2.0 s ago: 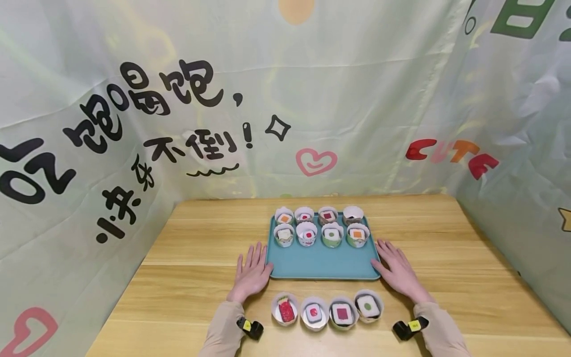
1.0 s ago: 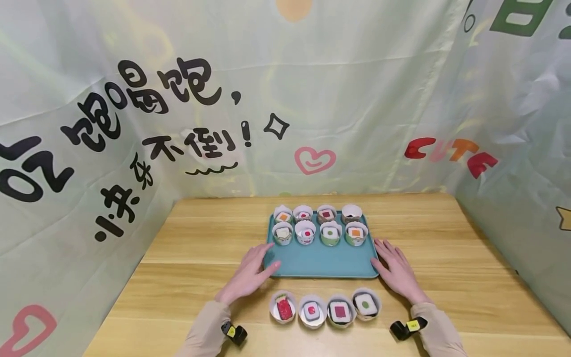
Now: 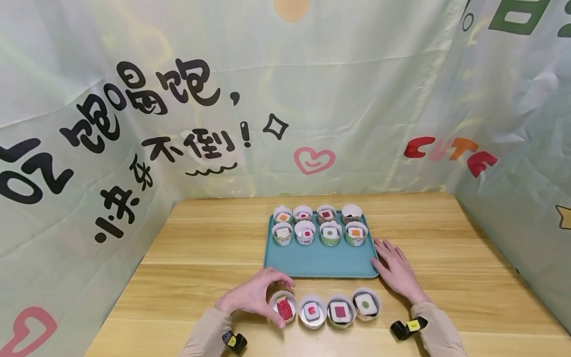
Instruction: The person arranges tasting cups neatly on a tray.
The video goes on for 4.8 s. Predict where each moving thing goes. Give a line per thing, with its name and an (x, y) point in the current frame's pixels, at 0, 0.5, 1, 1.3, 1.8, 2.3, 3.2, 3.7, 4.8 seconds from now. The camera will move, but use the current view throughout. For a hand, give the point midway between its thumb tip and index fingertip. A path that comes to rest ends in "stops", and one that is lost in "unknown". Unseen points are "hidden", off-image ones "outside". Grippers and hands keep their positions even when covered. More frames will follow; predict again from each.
paper cup with red-topped sushi piece: (283, 307) (283, 307) (281, 304) (281, 301) (279, 282) (278, 265) (278, 253) stops
left hand: (294, 309) (295, 314) (291, 313) (291, 305) (288, 283) (288, 269) (286, 256) stops

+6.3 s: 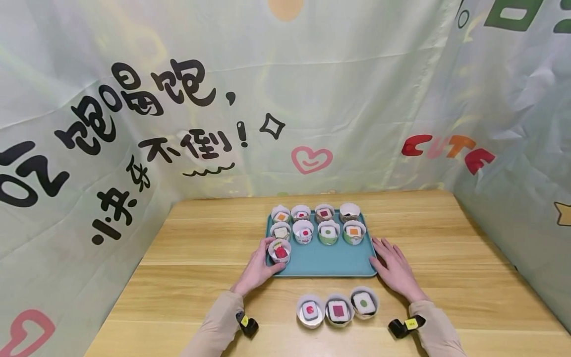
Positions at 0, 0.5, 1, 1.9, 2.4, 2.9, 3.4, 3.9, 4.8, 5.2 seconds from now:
paper cup with pink-dot sushi roll: (310, 310) (310, 310) (310, 310) (310, 310) (310, 310) (310, 310) (310, 311) (310, 310) (305, 297) (303, 284)
left hand: (285, 252) (282, 251) (295, 259) (313, 298) (317, 311) (320, 317) (322, 318) (321, 317) (316, 300) (314, 287)

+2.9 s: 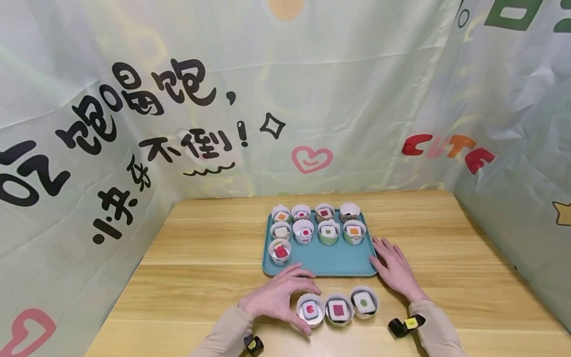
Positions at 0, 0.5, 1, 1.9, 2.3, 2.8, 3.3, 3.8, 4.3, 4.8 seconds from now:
paper cup with pink-dot sushi roll: (310, 310) (310, 310) (310, 309) (305, 296) (303, 284) (302, 268) (302, 256) stops
left hand: (320, 316) (322, 317) (321, 316) (317, 299) (314, 286) (313, 270) (313, 259) (315, 255) stops

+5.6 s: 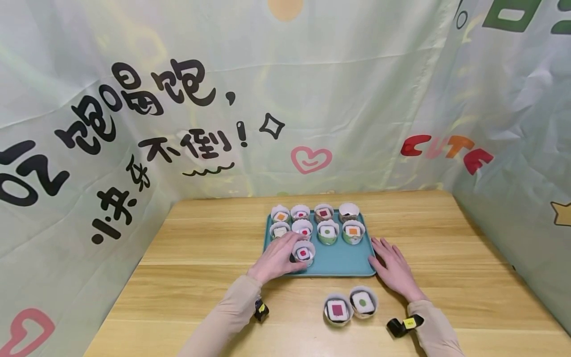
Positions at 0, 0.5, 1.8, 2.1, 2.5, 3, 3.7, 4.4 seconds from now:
left hand: (312, 253) (310, 250) (309, 249) (301, 238) (283, 226) (265, 228) (268, 241) (270, 241)

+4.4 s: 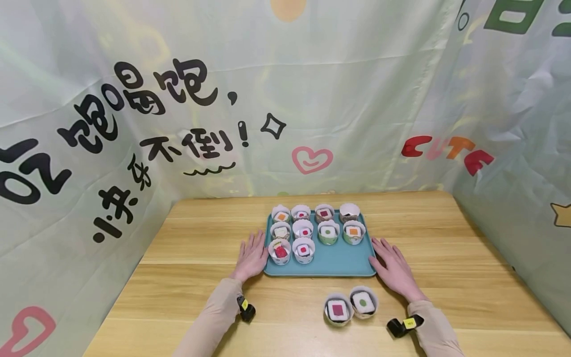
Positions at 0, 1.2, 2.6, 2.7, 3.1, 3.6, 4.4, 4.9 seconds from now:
right hand: (377, 250) (379, 242) (344, 240) (341, 244) (332, 275) (336, 310) (338, 323) (339, 322)

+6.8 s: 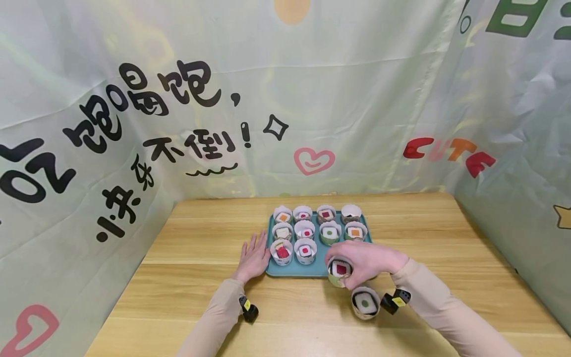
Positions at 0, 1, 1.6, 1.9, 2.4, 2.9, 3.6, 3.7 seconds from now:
paper cup with maroon-square sushi roll: (341, 270) (336, 261) (335, 259) (335, 259) (335, 255) stops
right hand: (342, 275) (338, 264) (336, 263) (337, 261) (338, 257) (338, 254) stops

